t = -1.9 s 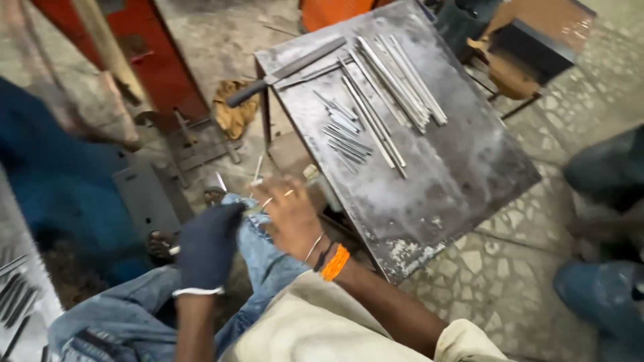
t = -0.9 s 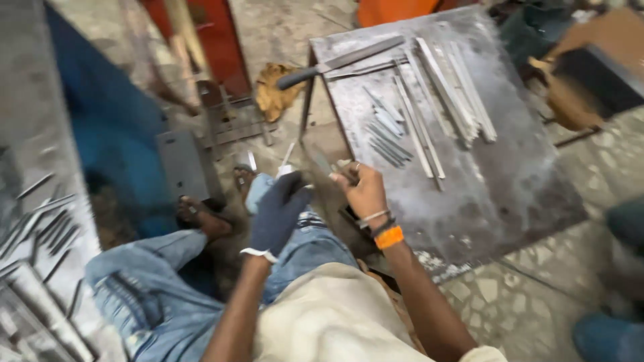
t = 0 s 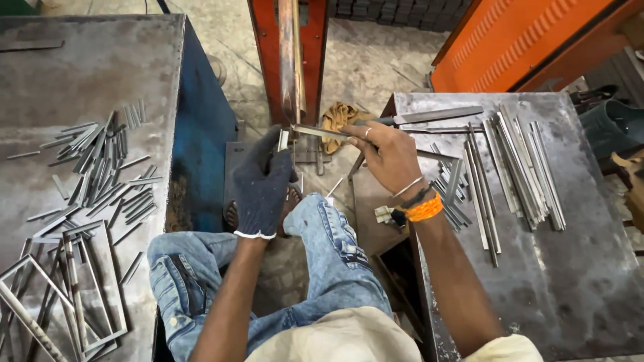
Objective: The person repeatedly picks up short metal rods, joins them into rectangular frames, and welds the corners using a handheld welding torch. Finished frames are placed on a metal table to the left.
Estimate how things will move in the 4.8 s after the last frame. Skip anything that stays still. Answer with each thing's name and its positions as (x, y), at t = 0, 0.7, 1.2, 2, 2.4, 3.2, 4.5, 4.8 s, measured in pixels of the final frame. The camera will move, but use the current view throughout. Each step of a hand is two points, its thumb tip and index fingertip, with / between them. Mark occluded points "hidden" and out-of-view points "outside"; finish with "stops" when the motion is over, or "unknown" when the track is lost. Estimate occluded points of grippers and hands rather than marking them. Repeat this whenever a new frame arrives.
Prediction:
metal frame assembly: (374, 144) (382, 142) (385, 144) (388, 139) (385, 147) (369, 160) (305, 216) (307, 217)
short metal strip: (283, 141) (291, 140) (296, 140) (298, 134) (295, 138) (290, 159) (255, 168) (256, 166)
left hand: (284, 154)/(278, 131) (291, 152)/(284, 131) (298, 149)/(292, 130) (299, 147)/(286, 120) (295, 152)/(269, 123) (311, 198)/(293, 176) (301, 205)/(309, 205) (302, 205)/(309, 201)
right hand: (353, 141)/(346, 127) (354, 140)/(347, 130) (353, 142)/(346, 131) (353, 139)/(351, 126) (350, 142)/(346, 129) (355, 160)/(357, 152) (468, 212)/(475, 212) (473, 209)/(475, 208)

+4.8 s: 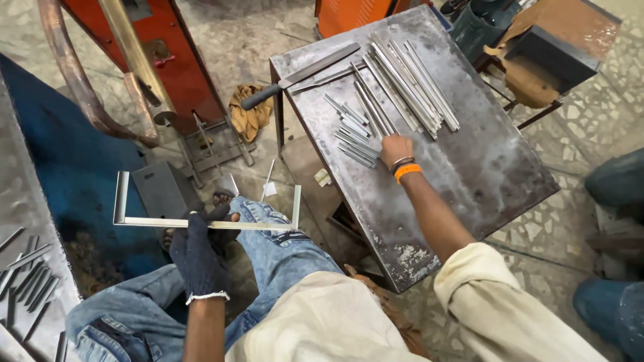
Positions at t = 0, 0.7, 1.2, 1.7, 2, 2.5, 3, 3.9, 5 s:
metal frame assembly: (206, 224) (203, 229) (204, 239) (179, 260) (145, 283) (133, 278) (176, 256) (165, 239) (262, 134)
short metal strip: (121, 197) (115, 197) (112, 205) (107, 184) (81, 201) (72, 174) (115, 160) (95, 157) hidden
long metal strip: (382, 121) (381, 118) (387, 120) (390, 139) (369, 146) (234, 222) (212, 233) (201, 218) (243, 97)
left hand: (193, 215)/(204, 207) (187, 218)/(203, 215) (187, 230)/(201, 220) (155, 242)/(158, 229) (122, 263)/(130, 245) (114, 251)/(83, 222) (140, 237)/(118, 207) (131, 229)/(102, 199) (166, 156)/(147, 142)
right hand: (388, 148)/(389, 146) (385, 151)/(386, 150) (398, 146)/(402, 146) (389, 135)/(395, 122) (377, 120)/(388, 106) (224, 212)/(217, 174) (202, 226)/(189, 188) (195, 217)/(181, 180) (201, 124)/(182, 120)

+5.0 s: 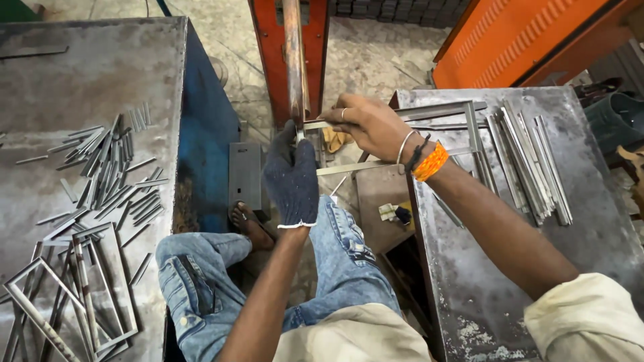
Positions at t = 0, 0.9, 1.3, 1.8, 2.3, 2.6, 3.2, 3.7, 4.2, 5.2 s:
metal frame assembly: (390, 153) (388, 154) (357, 198) (245, 233) (224, 224) (213, 195) (203, 170) stops
long metal strip: (387, 115) (390, 118) (361, 168) hidden hidden hidden hidden hidden hidden hidden
left hand: (303, 143)/(290, 126) (304, 145)/(296, 126) (284, 186)/(297, 176) (295, 193)/(298, 180) (193, 183)/(234, 208) (189, 145)/(226, 178) (189, 115)/(219, 151) stops
right hand: (340, 126)/(325, 117) (343, 130)/(329, 120) (316, 175)/(299, 159) (323, 186)/(326, 158) (310, 192)/(318, 164) (304, 158)/(305, 141) (296, 135)/(297, 118) (296, 136)/(305, 108) (297, 134)/(299, 119) (297, 135)/(299, 120)

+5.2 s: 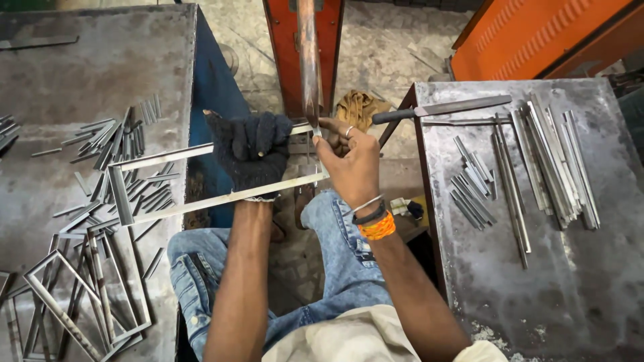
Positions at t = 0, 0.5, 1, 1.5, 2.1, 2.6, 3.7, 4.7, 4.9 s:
metal frame assembly: (218, 176) (227, 182) (195, 208) (68, 257) hidden hidden hidden hidden hidden
short metal strip: hidden hidden hidden hidden hidden hidden (421, 206) (391, 206) (391, 205)
left hand: (206, 115)/(238, 155) (206, 122)/(239, 163) (190, 151)/(222, 190) (81, 293)/(68, 289) (301, 219)/(302, 213) (382, 216)/(382, 204) (416, 221)/(418, 213) (390, 218)/(395, 212) (390, 218)/(395, 213)
right hand: (317, 139)/(318, 123) (319, 147)/(326, 120) (303, 177)/(318, 155) (303, 228)/(306, 218) (448, 211)/(450, 208) (484, 191)/(487, 191) (473, 216)/(474, 215) (501, 215)/(508, 210) (498, 215)/(505, 213)

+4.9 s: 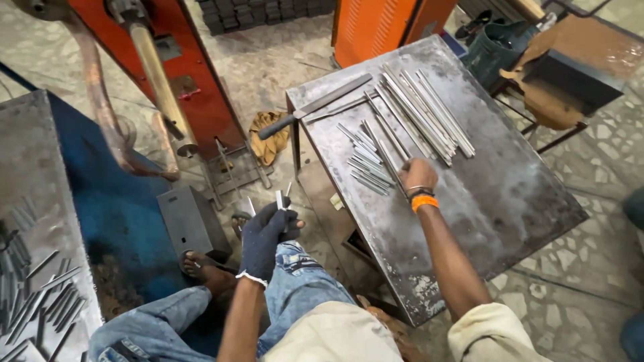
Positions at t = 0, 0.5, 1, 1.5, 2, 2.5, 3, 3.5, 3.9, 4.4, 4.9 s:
short metal strip: (280, 201) (279, 201) (282, 200) (264, 217) (180, 215) (154, 177) (162, 173) (165, 179) (153, 178) (114, 247) (135, 244)
long metal strip: (392, 136) (391, 132) (393, 134) (397, 155) (285, 176) (246, 149) (249, 146) (252, 148) (248, 146) (186, 212) (219, 211)
left hand: (281, 212)/(289, 206) (280, 212)/(288, 207) (282, 210)/(289, 203) (263, 218)/(258, 221) (191, 221)/(180, 202) (158, 186)/(146, 169) (166, 179)/(159, 167) (168, 183)/(158, 172) (163, 191)/(116, 173) (195, 231)/(188, 210) (262, 201)/(270, 197)
right hand: (399, 173)/(405, 169) (400, 169)/(404, 169) (404, 167)/(411, 165) (393, 171)/(395, 164) (244, 173)/(237, 157) (189, 168)/(172, 152) (190, 165)/(176, 154) (193, 164)/(179, 157) (198, 169)/(181, 159) (242, 207)/(242, 201) (310, 190)/(300, 190)

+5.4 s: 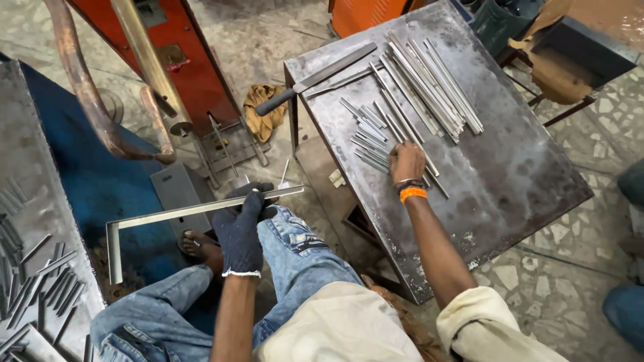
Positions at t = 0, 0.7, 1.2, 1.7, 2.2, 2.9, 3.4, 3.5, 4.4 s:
short metal strip: (114, 252) (78, 276) outside outside outside outside (57, 332) (85, 337) (287, 319)
long metal strip: (206, 207) (177, 213) (87, 245) (47, 243) (48, 231) (63, 232) (126, 234) (151, 240) (254, 240)
short metal strip: hidden (397, 147) (209, 183) (169, 178) (165, 171) (175, 178) (211, 178) (216, 175) (263, 152)
left hand: (254, 193)/(259, 186) (225, 193)/(231, 186) (135, 207)/(140, 199) (97, 202)/(103, 193) (94, 192)/(98, 183) (106, 196)/(105, 188) (154, 211)/(176, 211) (180, 217)/(200, 219) (253, 202)/(259, 198)
right hand: (391, 157)/(394, 155) (382, 149)/(390, 142) (214, 202)/(206, 167) (173, 196)/(161, 163) (169, 185)/(159, 155) (178, 188)/(167, 159) (219, 192)/(223, 144) (246, 190)/(251, 148) (397, 149)/(404, 147)

